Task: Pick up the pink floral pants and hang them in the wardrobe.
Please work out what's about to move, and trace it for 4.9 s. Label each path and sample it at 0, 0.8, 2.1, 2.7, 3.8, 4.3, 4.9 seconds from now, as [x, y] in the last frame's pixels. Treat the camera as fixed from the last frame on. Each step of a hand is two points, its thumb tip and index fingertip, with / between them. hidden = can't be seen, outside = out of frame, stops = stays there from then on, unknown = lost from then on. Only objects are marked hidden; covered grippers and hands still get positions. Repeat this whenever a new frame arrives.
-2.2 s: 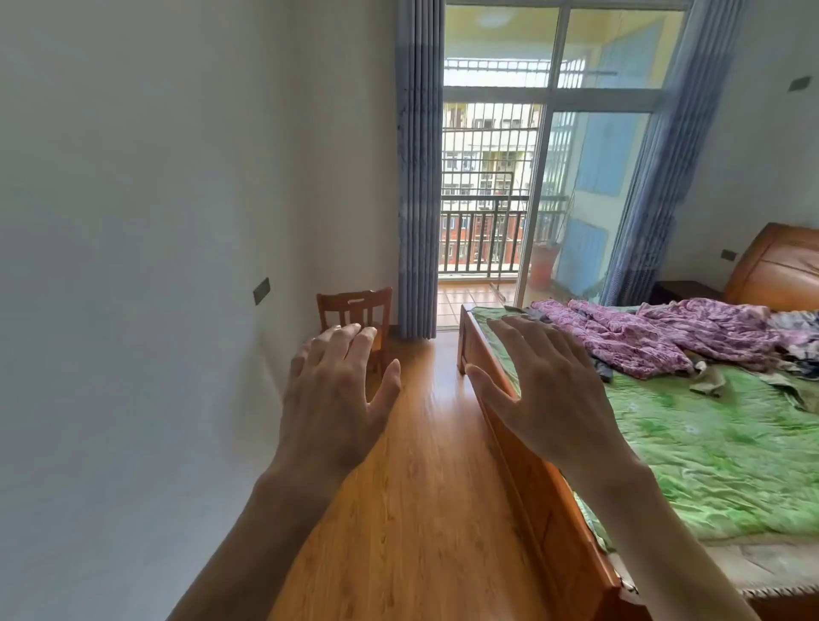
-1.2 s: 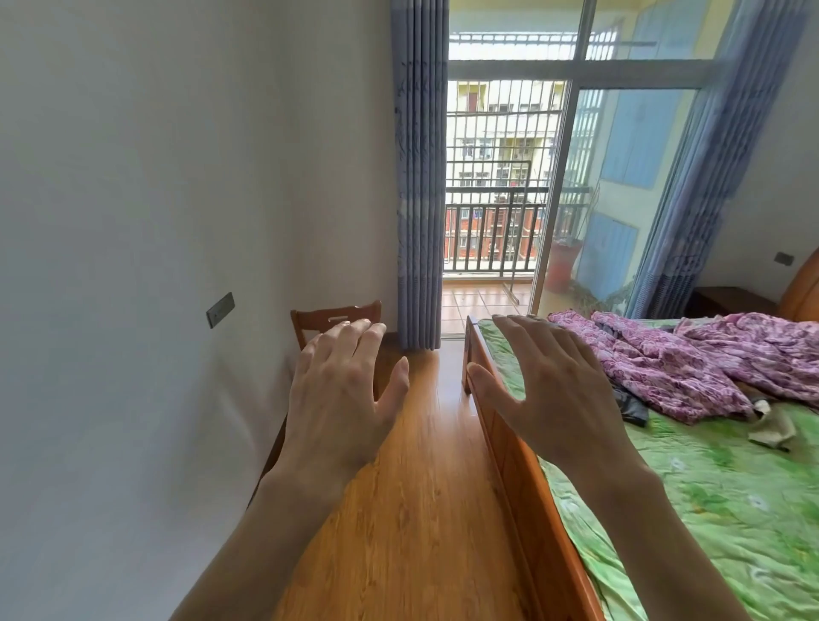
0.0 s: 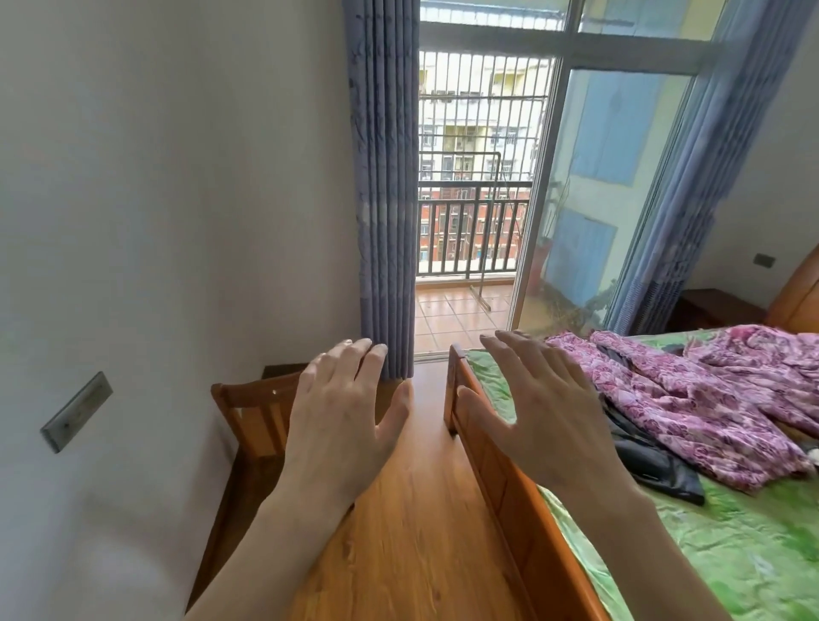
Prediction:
left hand: [405, 381]/[382, 353] [428, 246]/[413, 237] [419, 201]/[413, 200] [437, 190]/[433, 188] [483, 183]/[485, 180] [509, 184]/[513, 182] [559, 190]/[566, 189]
right hand: [465, 388]/[488, 344] [462, 250]/[472, 235] [436, 205]/[447, 198] [454, 194]/[464, 190] [492, 186]/[506, 185] [517, 188]/[531, 186] [563, 197]/[579, 197]

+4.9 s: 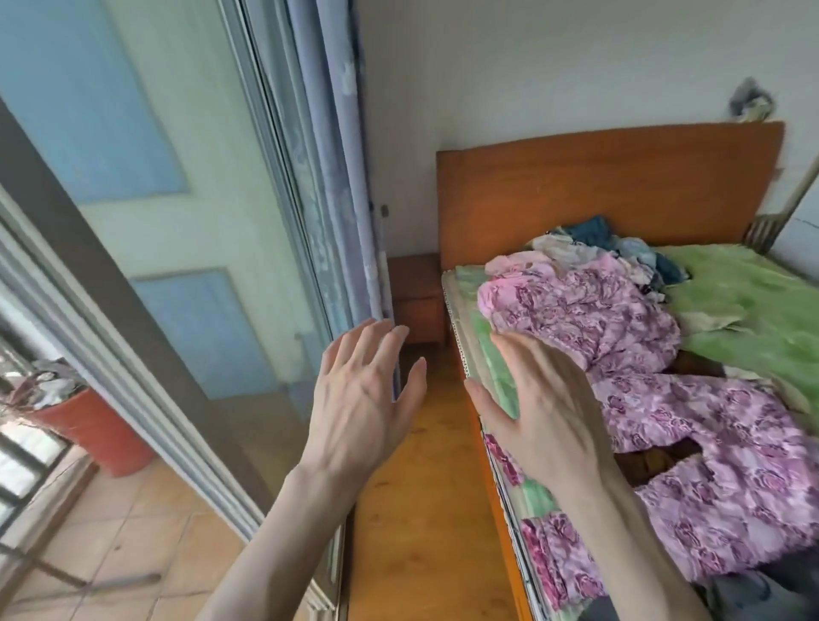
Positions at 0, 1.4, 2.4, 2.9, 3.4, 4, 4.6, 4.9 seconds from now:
pink floral pants: [719, 464] [719, 464] [719, 464] [719, 464] [719, 464] [724, 427] [748, 380] [750, 348]
left hand: [415, 361]/[399, 332] [600, 244]/[603, 237] [735, 299]/[741, 291] [754, 362]/[759, 356] [741, 391]/[736, 390] [726, 393]/[713, 375] [720, 361]/[722, 353] [751, 346]/[747, 340]
right hand: [470, 378]/[494, 333] [642, 262]/[679, 263] [803, 342]/outside [808, 393]/outside [812, 455]/outside [803, 453]/[815, 482] outside [808, 378]/outside

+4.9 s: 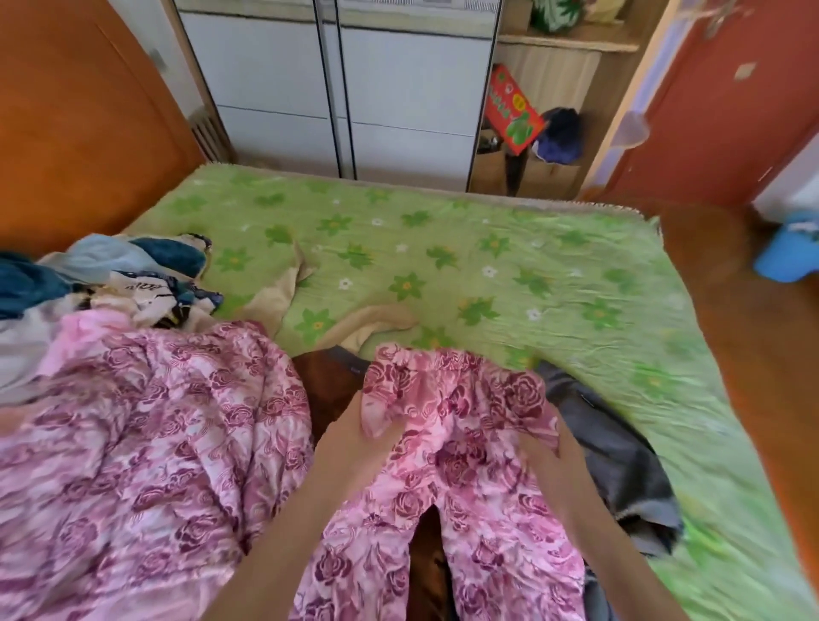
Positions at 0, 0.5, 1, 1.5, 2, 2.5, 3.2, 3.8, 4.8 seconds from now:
pink floral pants: [448, 487] [454, 524] outside outside hidden hidden hidden hidden outside
left hand: [406, 415]/[389, 400] [349, 497]/[342, 445] outside/[444, 523] unknown
right hand: [509, 429]/[529, 395] [611, 520]/[649, 562] unknown

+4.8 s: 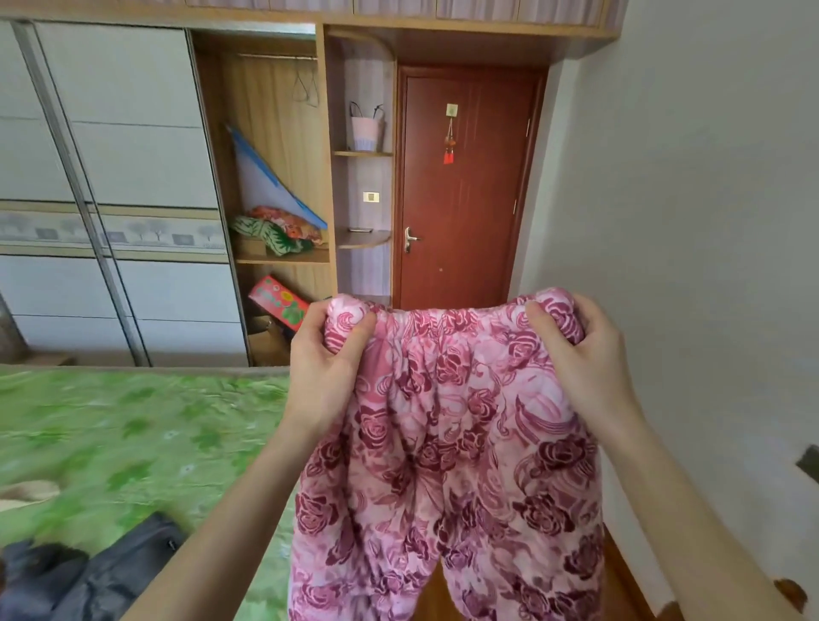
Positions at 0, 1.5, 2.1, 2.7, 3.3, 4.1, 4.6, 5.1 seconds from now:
pink floral pants: [448, 474] [405, 247] [380, 223] [360, 219] [337, 215] [291, 201] [277, 183] [272, 180]
left hand: [368, 315]/[358, 322] [370, 199]/[366, 198] [351, 187]/[348, 188] [332, 190]/[329, 191] [309, 187]/[303, 189] [262, 178]/[259, 179] [247, 162]/[245, 163] [245, 156]/[244, 157]
right hand: [530, 304]/[534, 303] [431, 191]/[433, 187] [395, 180]/[397, 178] [368, 185]/[370, 186] [336, 187]/[335, 187] [293, 175]/[292, 176] [284, 162]/[282, 162] [281, 158]/[281, 158]

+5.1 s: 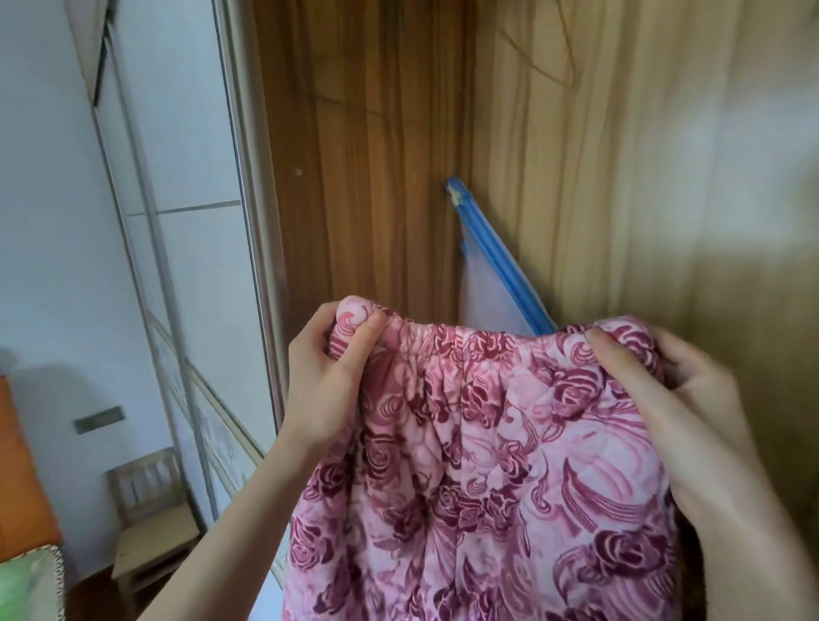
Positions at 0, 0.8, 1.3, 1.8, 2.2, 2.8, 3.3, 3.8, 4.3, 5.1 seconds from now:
pink floral pants: [484, 487] [465, 367] [448, 329] [451, 330] [453, 336] [462, 367] [453, 381] [453, 379] [467, 384] [477, 393]
orange wire hanger: [544, 46] [544, 46] [544, 46] outside [545, 7] [595, 200] [600, 179] [634, 38] [546, 172] [650, 309]
left hand: [377, 314]/[377, 313] [394, 206]/[407, 227] [400, 155]/[410, 166] [414, 159]/[424, 173] [420, 175]/[431, 185] [435, 182]/[439, 205] [429, 196]/[428, 224] [426, 202]/[428, 228] [421, 202]/[440, 220] [391, 208]/[406, 225]
right hand: [592, 339]/[591, 329] [588, 239]/[599, 210] outside outside outside/[522, 8] [547, 95]/[538, 125] [574, 57]/[547, 94] outside/[655, 19] [571, 122]/[573, 153] [584, 279]/[620, 308]

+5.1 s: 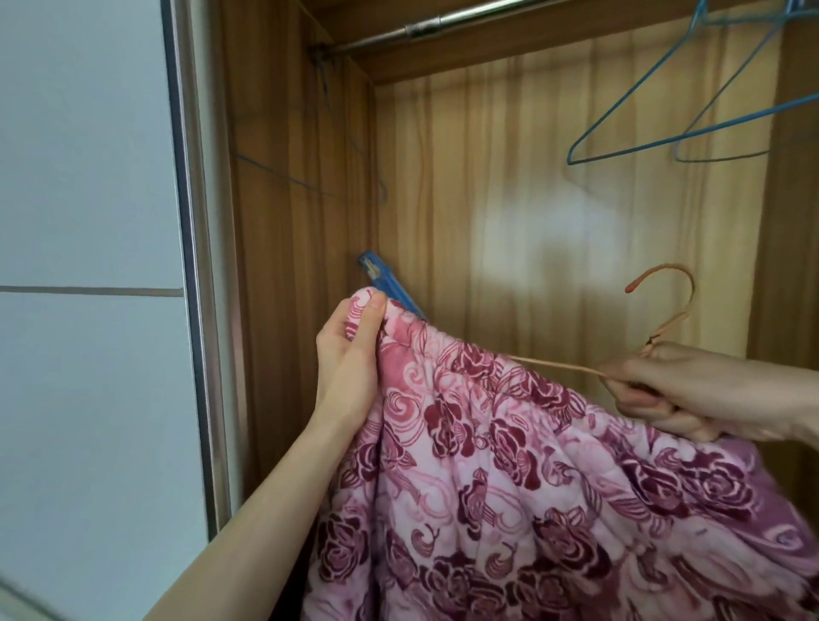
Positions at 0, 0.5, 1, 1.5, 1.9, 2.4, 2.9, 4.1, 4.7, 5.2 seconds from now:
pink floral pants: [525, 506] [555, 522] [552, 509] [572, 472] [577, 346] [561, 305] [544, 264] [500, 315] [505, 354] [505, 354]
orange wire hanger: [614, 382] [559, 348] [548, 338] [547, 276] [526, 95] [508, 11] [482, 20] [472, 65] [452, 91] hidden
left hand: [381, 296]/[396, 314] [475, 365]/[457, 375] [462, 320]/[433, 359] [479, 290]/[443, 317] [472, 124]/[439, 160] [485, 119]/[440, 104] [489, 101]/[454, 108] [501, 118]/[491, 111] [513, 338]/[508, 275] outside/[599, 543]
right hand: [597, 367]/[654, 397] [522, 327]/[567, 353] [670, 316]/[639, 362] [662, 328]/[719, 339] [641, 102]/[725, 88] [598, 2]/outside outside [509, 65]/[543, 23] [581, 380]/[612, 302] outside

